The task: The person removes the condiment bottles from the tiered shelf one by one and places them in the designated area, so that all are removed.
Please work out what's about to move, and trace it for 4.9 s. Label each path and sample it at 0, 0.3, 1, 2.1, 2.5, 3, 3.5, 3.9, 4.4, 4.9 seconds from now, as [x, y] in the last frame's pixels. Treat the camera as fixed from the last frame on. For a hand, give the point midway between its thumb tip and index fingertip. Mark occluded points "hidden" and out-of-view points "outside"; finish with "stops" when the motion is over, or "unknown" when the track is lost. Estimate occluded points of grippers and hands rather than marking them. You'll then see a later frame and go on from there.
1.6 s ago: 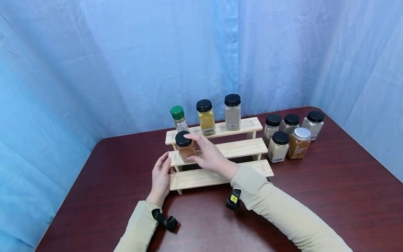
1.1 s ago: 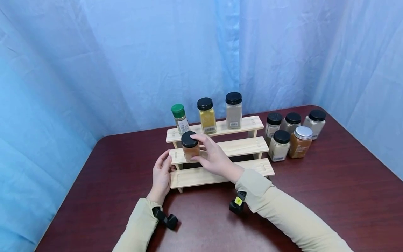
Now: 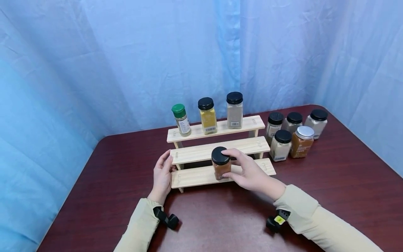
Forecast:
black-lidded jar of orange-brown spice: [222, 164] [232, 165] [255, 165] [300, 163] [325, 156] [330, 149] [324, 144] [323, 143] [326, 142] [323, 140]
right hand: [225, 163] [236, 165] [261, 166] [308, 162] [332, 156] [337, 145] [331, 141] [329, 139] [334, 139] [333, 137]

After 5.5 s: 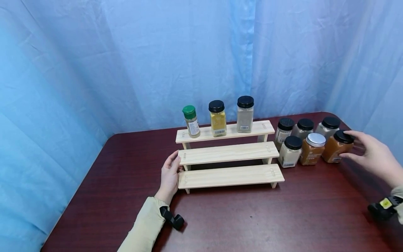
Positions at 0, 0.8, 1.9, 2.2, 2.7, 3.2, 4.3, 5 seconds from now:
right hand: [344, 144] [349, 132] [305, 133] [292, 131] [273, 119] [257, 110] [247, 110] [248, 111]

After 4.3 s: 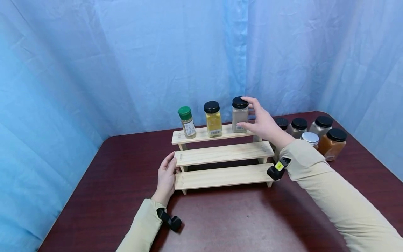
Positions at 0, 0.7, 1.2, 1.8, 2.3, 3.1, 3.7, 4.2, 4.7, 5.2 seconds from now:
black-lidded jar of gray spice: [240, 115] [241, 115] [241, 117] [249, 126] [262, 144] [293, 166] [296, 169] [293, 170] [295, 170] [298, 169]
right hand: [242, 111] [243, 111] [243, 116] [251, 124] [266, 142] [301, 165] [303, 168] [300, 170] [301, 168] [301, 166]

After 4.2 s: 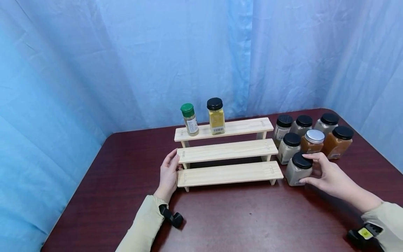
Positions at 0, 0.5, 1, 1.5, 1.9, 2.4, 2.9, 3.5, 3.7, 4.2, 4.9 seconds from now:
black-lidded jar of gray spice: [298, 169] [301, 169] [307, 168] stops
right hand: [305, 168] [305, 167] [305, 165] [309, 149] [301, 148] [285, 149] [264, 142] [247, 132] [243, 128] [231, 116] [220, 112]

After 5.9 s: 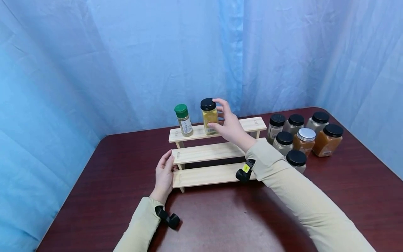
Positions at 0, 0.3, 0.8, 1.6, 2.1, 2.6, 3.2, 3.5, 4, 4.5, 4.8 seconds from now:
black-lidded jar of yellow spice: [210, 116] [210, 116] [211, 119] [220, 131] [235, 147] [258, 160] [315, 151] [335, 145] [323, 152] [320, 158] [318, 160]
right hand: [214, 112] [214, 112] [215, 117] [227, 130] [242, 147] [266, 159] [326, 153] [345, 146] [331, 148] [324, 154] [323, 156]

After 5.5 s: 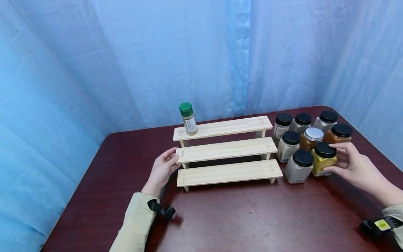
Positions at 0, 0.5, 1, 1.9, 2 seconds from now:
right hand: [330, 158] [334, 158] [333, 159] [332, 142] unknown

